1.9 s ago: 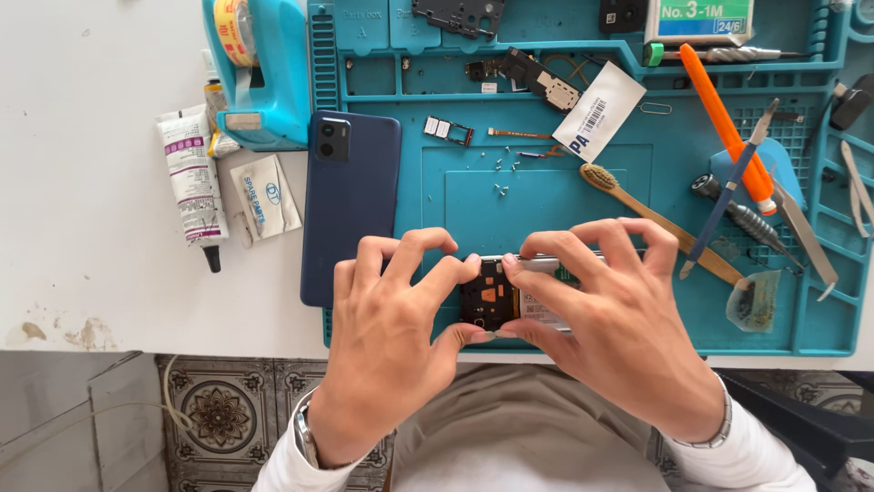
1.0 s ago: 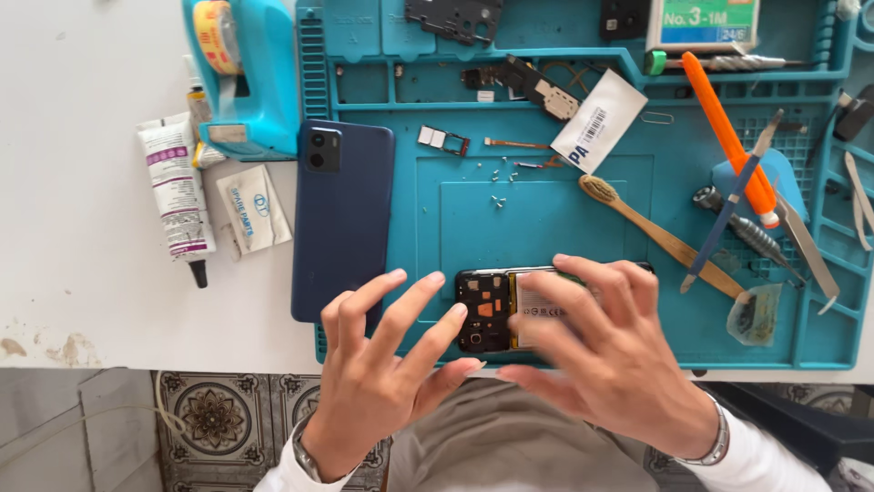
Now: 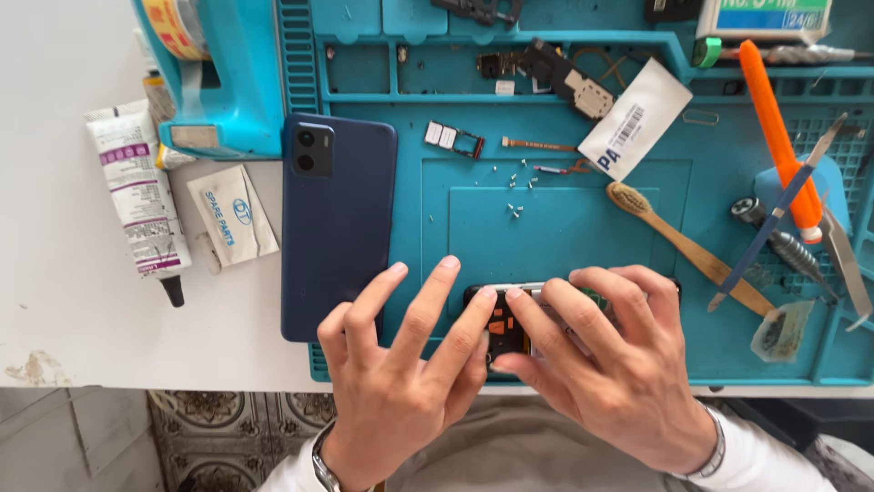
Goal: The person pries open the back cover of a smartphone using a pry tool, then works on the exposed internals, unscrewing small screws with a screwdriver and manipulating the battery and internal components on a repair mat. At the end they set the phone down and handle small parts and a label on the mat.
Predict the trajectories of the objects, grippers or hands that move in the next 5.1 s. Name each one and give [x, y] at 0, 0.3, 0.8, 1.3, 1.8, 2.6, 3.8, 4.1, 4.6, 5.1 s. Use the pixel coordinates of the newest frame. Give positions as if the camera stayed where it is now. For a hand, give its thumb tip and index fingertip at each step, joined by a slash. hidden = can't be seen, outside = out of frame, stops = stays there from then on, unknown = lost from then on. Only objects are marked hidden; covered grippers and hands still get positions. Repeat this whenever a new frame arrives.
dark gray precision screwdriver: [787, 246] [787, 246] [787, 246] [787, 246] [787, 246] [787, 246] outside outside [794, 218] [657, 126]
blue pry tool with metal tips: [777, 212] [777, 212] [777, 212] [777, 212] [777, 212] [777, 212] outside outside outside outside
left hand: [474, 334]/[483, 292] [481, 348]/[469, 308] [488, 338]/[467, 320] [478, 313]/[454, 305] [474, 289]/[466, 272] [472, 282]/[457, 260] [497, 282]/[491, 270] [498, 280]/[493, 268] [498, 282]/[501, 273] [514, 289]/[514, 276]
right hand: [500, 361]/[520, 299] [510, 361]/[527, 303] [502, 329]/[514, 294] [501, 325]/[497, 301] [496, 299]/[486, 280] [519, 283]/[524, 259] outside outside [671, 146]/[744, 96] [605, 101]/[669, 21]

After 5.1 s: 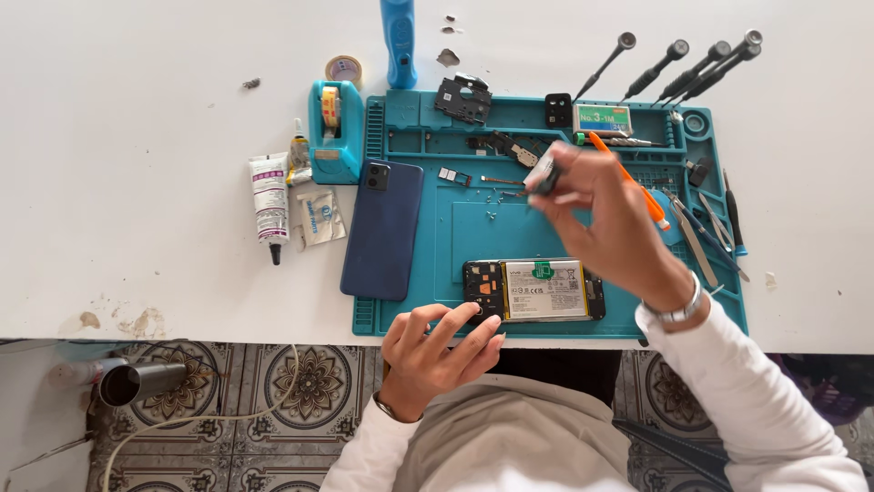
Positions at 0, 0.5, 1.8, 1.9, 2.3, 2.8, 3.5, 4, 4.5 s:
dark gray precision screwdriver: [544, 175] [519, 148] [553, 250] [552, 252] [547, 254] [547, 260] [521, 281] [518, 283] [527, 219]
left hand: [495, 330]/[494, 317] [492, 327]/[491, 316] [511, 331]/[483, 301] [511, 338]/[484, 305] [510, 336]/[485, 307] [506, 330]/[483, 306] stops
right hand: [537, 199]/[556, 153] [512, 165]/[527, 112] [528, 261]/[575, 220] [527, 263]/[573, 224] [523, 267]/[567, 227] [513, 279]/[545, 244] [512, 318]/[509, 281] [512, 308]/[523, 279] [522, 234]/[540, 220]

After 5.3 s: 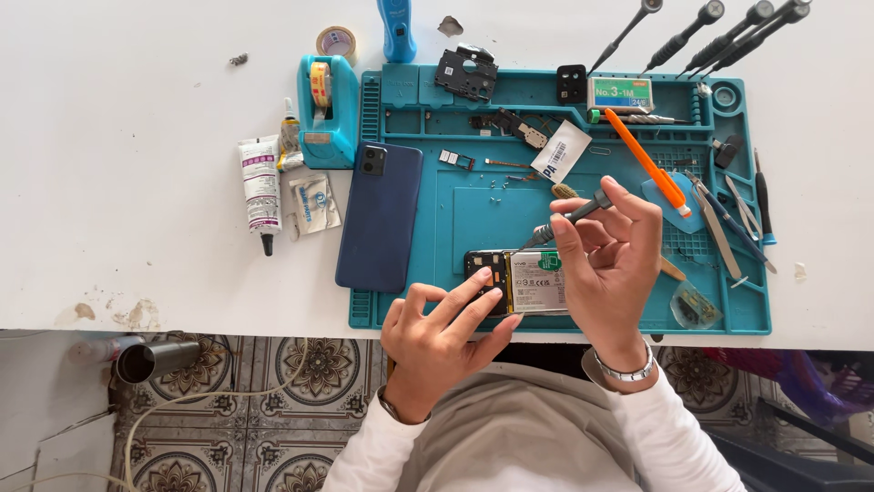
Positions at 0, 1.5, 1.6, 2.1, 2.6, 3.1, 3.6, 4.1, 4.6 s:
dark gray precision screwdriver: [563, 221] [551, 229] [551, 229] [553, 228] [549, 232] [549, 238] [528, 248] [515, 251] [512, 252]
left hand: [514, 311]/[493, 293] [513, 312]/[492, 293] [513, 312]/[492, 292] [512, 312]/[492, 292] [510, 312]/[492, 292] [511, 311]/[492, 294] [512, 311]/[492, 292] [512, 310]/[493, 292] [530, 326]/[506, 268]
right hand: [558, 224]/[604, 189] [539, 234]/[584, 205] [539, 234]/[583, 205] [542, 233]/[587, 204] [536, 240]/[577, 211] [535, 248]/[575, 223] [523, 278]/[546, 233] [512, 268]/[517, 236] [514, 263]/[519, 235]

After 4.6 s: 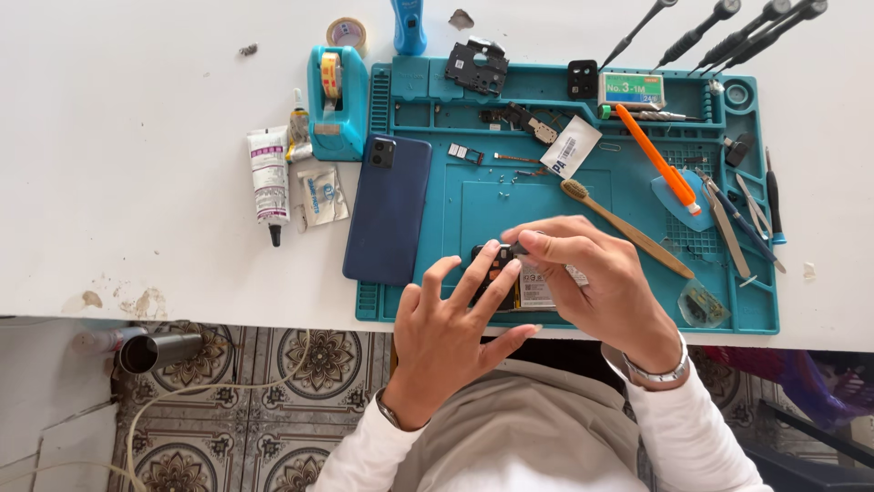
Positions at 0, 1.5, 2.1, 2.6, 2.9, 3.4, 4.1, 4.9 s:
dark gray precision screwdriver: [519, 249] [578, 196] [536, 278] [538, 279] [533, 277] [534, 275] [536, 275] [564, 291]
left hand: [535, 323]/[512, 264] [522, 310]/[485, 270] [494, 281]/[485, 273] [498, 285]/[483, 283] [498, 285]/[482, 284] [500, 284]/[481, 284] [499, 286]/[483, 283] [526, 352]/[484, 310]
right hand: [521, 260]/[527, 231] [569, 202]/[617, 182] [545, 294]/[561, 262] [548, 295]/[574, 260] [543, 291]/[572, 258] [541, 289]/[571, 256] [546, 287]/[579, 257] [558, 301]/[604, 270]

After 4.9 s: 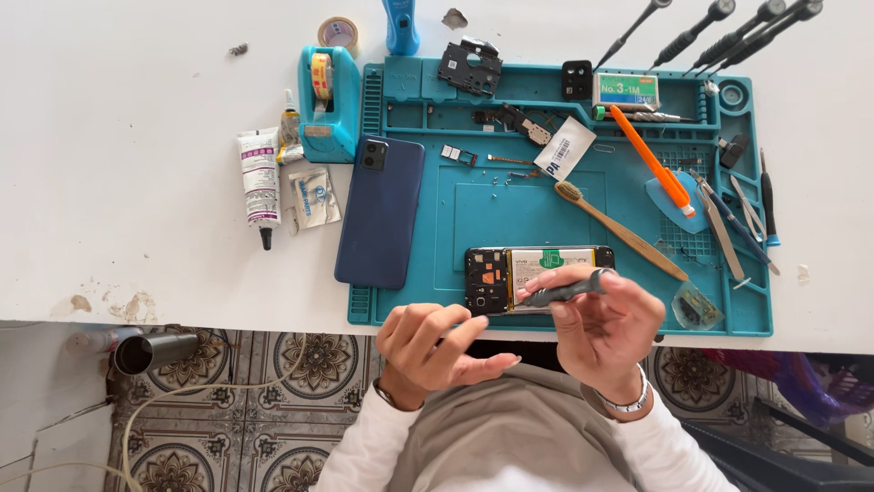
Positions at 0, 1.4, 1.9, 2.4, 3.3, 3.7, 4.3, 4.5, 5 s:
dark gray precision screwdriver: [559, 292] [528, 313] [524, 315] [534, 307] [525, 314] [558, 215] [536, 200] [549, 210] [538, 226]
left hand: [521, 353]/[479, 311] [509, 335]/[470, 331] [501, 327]/[473, 331] [500, 325]/[472, 332] [494, 315]/[477, 306] [497, 315]/[475, 309] [495, 315]/[471, 310] [493, 311]/[470, 306] [500, 304]/[476, 282]
right hand: [553, 302]/[599, 271] [524, 333]/[527, 316] [517, 340]/[517, 321] [523, 328]/[538, 295] [522, 332]/[526, 305] [552, 222]/[597, 214] [532, 208]/[569, 204] [545, 217]/[593, 195] [537, 227]/[581, 200]

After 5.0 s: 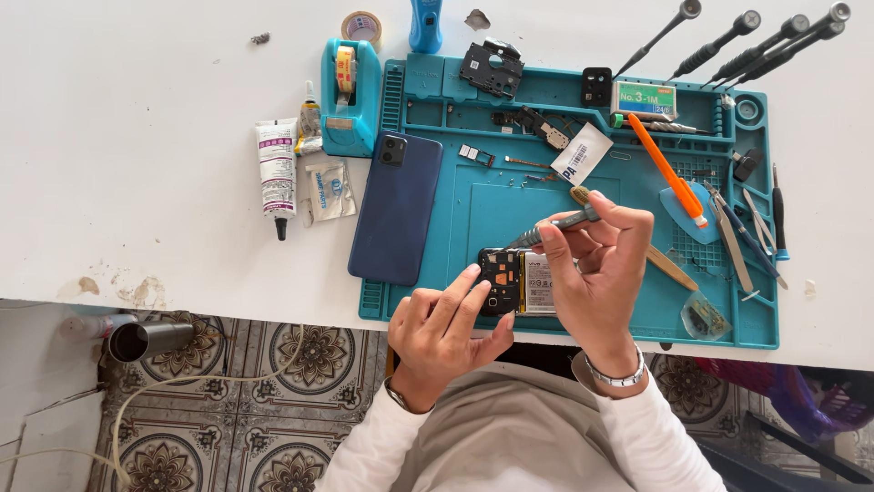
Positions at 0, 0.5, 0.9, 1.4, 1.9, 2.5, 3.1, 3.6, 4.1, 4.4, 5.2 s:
dark gray precision screwdriver: [549, 230] [546, 229] [542, 230] [518, 251] [513, 240] [514, 241] [572, 177] [560, 170] [561, 276] [551, 279] [558, 286]
left hand: [507, 306]/[484, 283] [507, 308]/[486, 285] [506, 307]/[485, 283] [508, 305]/[485, 281] [509, 307]/[485, 282] [523, 309]/[489, 290] [534, 308]/[490, 298] [539, 309]/[496, 293] [500, 292]/[479, 274] stops
right hand: [547, 231]/[593, 206] [544, 229]/[585, 203] [538, 235]/[577, 211] [509, 290]/[507, 253] [507, 259]/[522, 224] [513, 257]/[522, 229] [566, 190]/[609, 183] [562, 176]/[598, 165] [567, 284]/[618, 248] [560, 292]/[607, 257] [566, 302]/[613, 272]

